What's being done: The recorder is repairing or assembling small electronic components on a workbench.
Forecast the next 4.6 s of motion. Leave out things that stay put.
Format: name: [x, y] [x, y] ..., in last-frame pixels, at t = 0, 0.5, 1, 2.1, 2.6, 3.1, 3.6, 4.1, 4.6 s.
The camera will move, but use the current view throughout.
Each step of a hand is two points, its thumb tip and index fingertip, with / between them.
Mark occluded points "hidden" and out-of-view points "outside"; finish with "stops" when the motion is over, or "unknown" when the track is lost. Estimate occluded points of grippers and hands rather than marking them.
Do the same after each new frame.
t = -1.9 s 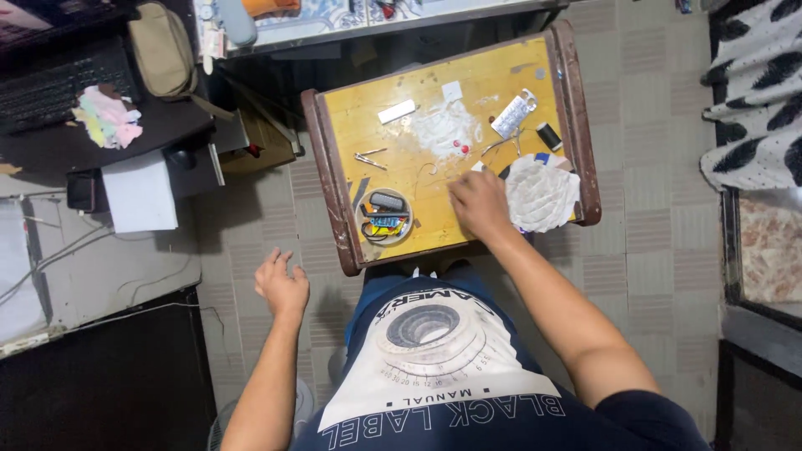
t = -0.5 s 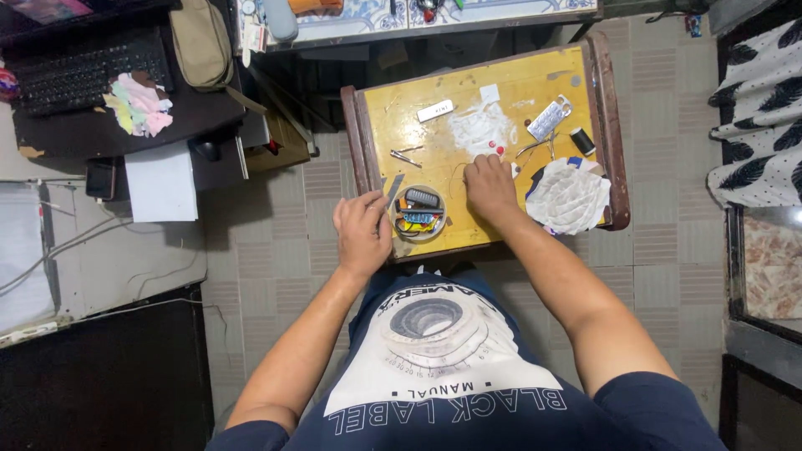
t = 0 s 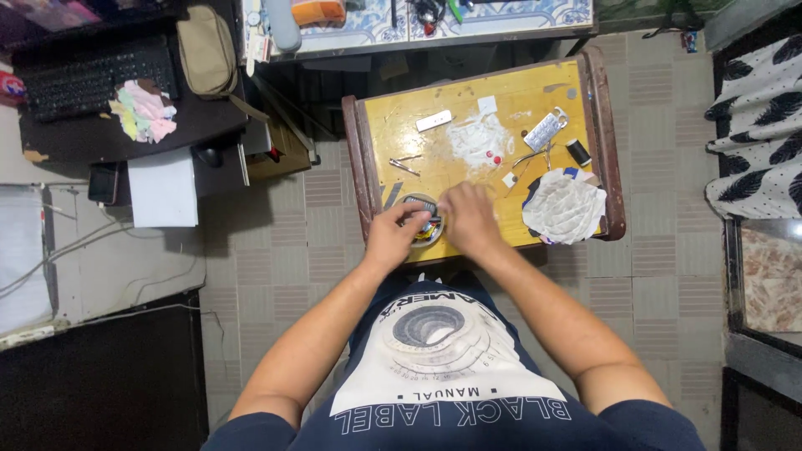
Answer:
black thread spool: [578, 152] [578, 152] [537, 167] [441, 215] [436, 209] [431, 212] [462, 209] [595, 152] [582, 161]
left hand: [425, 215]/[422, 206] [423, 184]/[423, 186] [440, 188]/[444, 181] [415, 213]/[418, 214] [419, 207]/[414, 202] [415, 209]/[410, 207] [443, 211]/[438, 207] [431, 126]/[433, 119] [419, 118]/[420, 113]
right hand: [445, 205]/[444, 202] [489, 208]/[496, 210] [527, 175]/[534, 154] [444, 229]/[443, 211] [446, 222]/[445, 207] [440, 222]/[441, 208] [463, 220]/[464, 205] [588, 155]/[603, 149] [592, 168]/[606, 158]

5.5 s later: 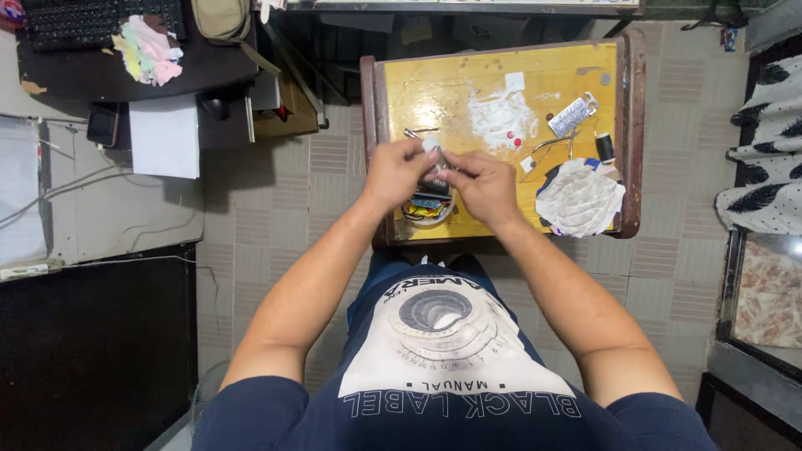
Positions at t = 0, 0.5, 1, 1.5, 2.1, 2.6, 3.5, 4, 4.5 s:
white rectangular needle packet: [432, 148] [408, 185] [412, 231] [420, 204] [433, 203] stops
left hand: [434, 155]/[433, 161] [412, 194]/[421, 187] [414, 230]/[420, 230] [388, 198]/[388, 192] [387, 206]/[388, 196] [389, 205]/[390, 195] [377, 205]/[378, 197] [398, 197]/[399, 189] [421, 189]/[420, 178]
right hand: [443, 174]/[446, 155] [430, 206]/[420, 191] [425, 246]/[424, 231] [442, 226]/[432, 214] [513, 185]/[526, 178] [501, 188]/[509, 184] [536, 169]/[540, 167] [582, 155]/[584, 158] [585, 147]/[597, 138]

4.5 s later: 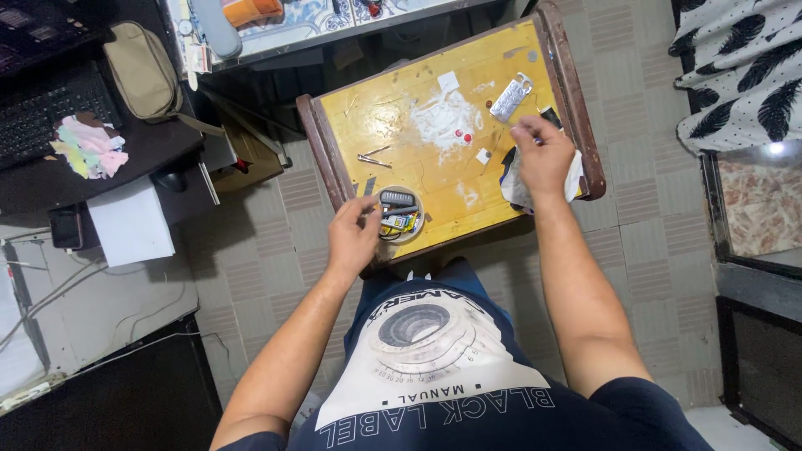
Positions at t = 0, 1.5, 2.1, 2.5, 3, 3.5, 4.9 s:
black thread spool: [550, 118] [550, 118] [554, 106] [452, 165] [371, 199] [368, 231] [395, 212]
metal cuticle nippers: hidden [350, 187] [335, 212] [352, 217] [375, 224] hidden [375, 212]
left hand: [376, 213]/[372, 202] [346, 190]/[346, 173] [322, 199]/[321, 196] [397, 197]/[401, 182] [371, 198]/[375, 188] [371, 238]/[374, 219] [377, 227]/[374, 216]
right hand: [517, 129]/[525, 117] [587, 79]/[580, 84] [545, 117]/[553, 111] [466, 170]/[449, 163] [418, 192]/[419, 155] [419, 217]/[413, 200] [460, 178]/[464, 177]

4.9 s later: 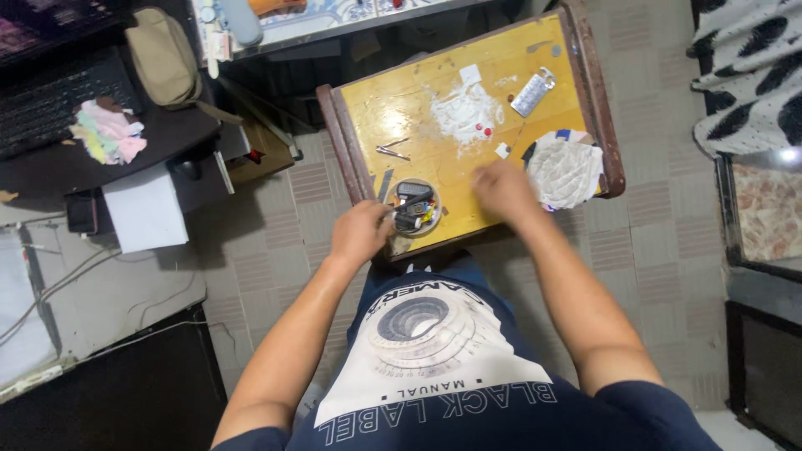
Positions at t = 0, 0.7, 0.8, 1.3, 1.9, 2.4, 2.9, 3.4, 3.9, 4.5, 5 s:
metal cuticle nippers: [393, 209] [368, 212] [364, 210] [337, 210] [261, 201] [325, 201] [390, 208] [395, 220] [398, 229] [404, 220] [404, 220]
silver pill blister pack: [533, 93] [524, 90] [523, 89] [469, 48] outside stops
left hand: [393, 224]/[390, 213] [375, 217]/[370, 207] [371, 213]/[366, 204] [330, 201]/[336, 197] [278, 207]/[284, 188] [335, 216]/[334, 192] [385, 210]/[393, 206] [388, 222]/[390, 209] [384, 219]/[396, 223] [391, 202]/[407, 213] [411, 221]/[406, 222]
right hand: [476, 178]/[480, 177] [523, 100]/[541, 91] [521, 96]/[539, 93] [481, 49]/[491, 43] [376, 25]/outside [594, 113]/[600, 104] [538, 114]/[539, 103] [531, 128]/[527, 127] [464, 199]/[460, 195] [448, 216]/[443, 206] [429, 215]/[423, 201]

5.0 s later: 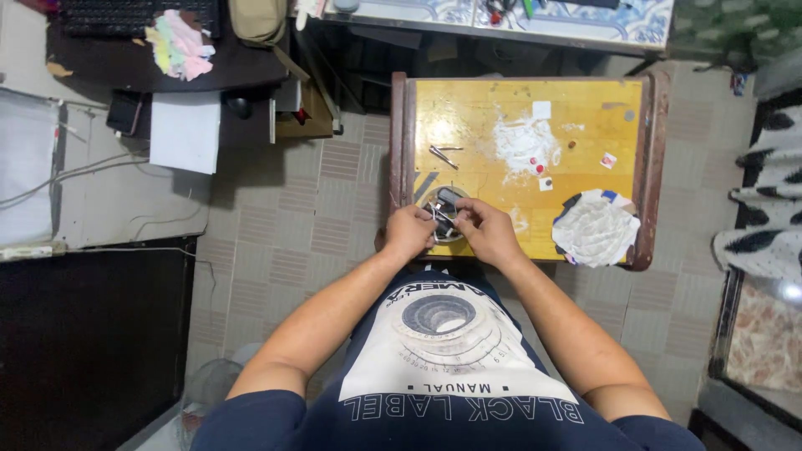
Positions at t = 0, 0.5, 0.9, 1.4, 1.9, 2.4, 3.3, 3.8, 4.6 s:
metal cuticle nippers: [436, 215] [442, 223] [447, 215] [453, 202] stops
metal nail clipper: [444, 155] [444, 155] [444, 155] [444, 155] [444, 155] [444, 151] [413, 191] [417, 191] [364, 186]
left hand: [435, 222]/[430, 221] [442, 215]/[436, 217] [441, 210]/[440, 205] [419, 222]/[417, 213] [414, 230]/[413, 218] [408, 228]/[405, 217] [406, 195]/[408, 197] [414, 198]/[413, 196] [382, 194]/[388, 195]
right hand: [457, 222]/[456, 207] [462, 226]/[464, 222] [478, 222]/[480, 221] [454, 223]/[457, 219] [451, 224]/[454, 218] [451, 159]/[458, 152] [426, 199]/[426, 192] [424, 200]/[421, 188] [385, 209]/[382, 196]

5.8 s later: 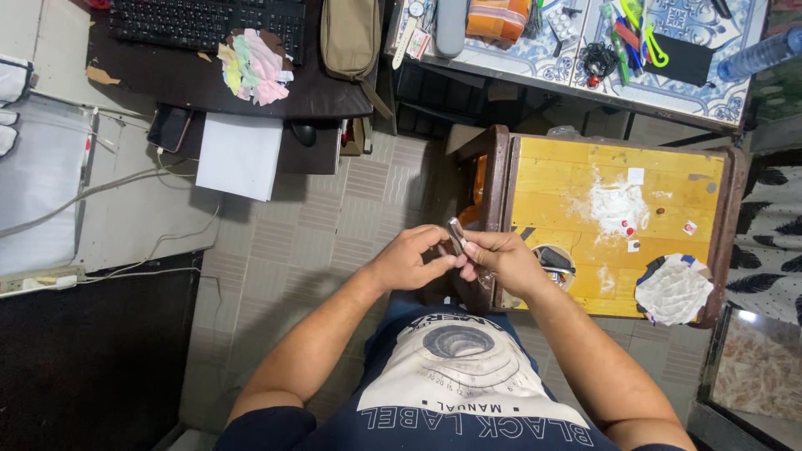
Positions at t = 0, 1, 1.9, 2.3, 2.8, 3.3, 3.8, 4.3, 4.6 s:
metal nail clipper: [457, 236] [412, 167] [354, 65] stops
small red button: [630, 232] [630, 232] [630, 232] [630, 232] [661, 235] [638, 245] [621, 243] [604, 242] [602, 244]
small red button: [624, 224] [624, 224] [624, 224] [624, 224] [624, 224] [631, 232] [616, 226] [597, 235] [598, 237]
small white square card: [633, 246] [633, 246] [633, 246] [633, 246] [629, 242] [625, 238] [621, 234] [602, 240] [600, 241]
left hand: [451, 255]/[455, 247] [408, 190]/[414, 189] [373, 109]/[360, 101] [424, 240]/[422, 229] [450, 272]/[446, 259] [458, 283]/[453, 270] [453, 285]/[448, 272] [452, 291]/[447, 278] [453, 293]/[448, 281]
right hand: [468, 247]/[453, 234] [446, 247]/[448, 219] [533, 293]/[528, 272] [658, 283]/[661, 279] [648, 233]/[651, 230] [637, 229]/[641, 221] [620, 241]/[625, 236] [622, 231]/[621, 228] [604, 251]/[609, 245]

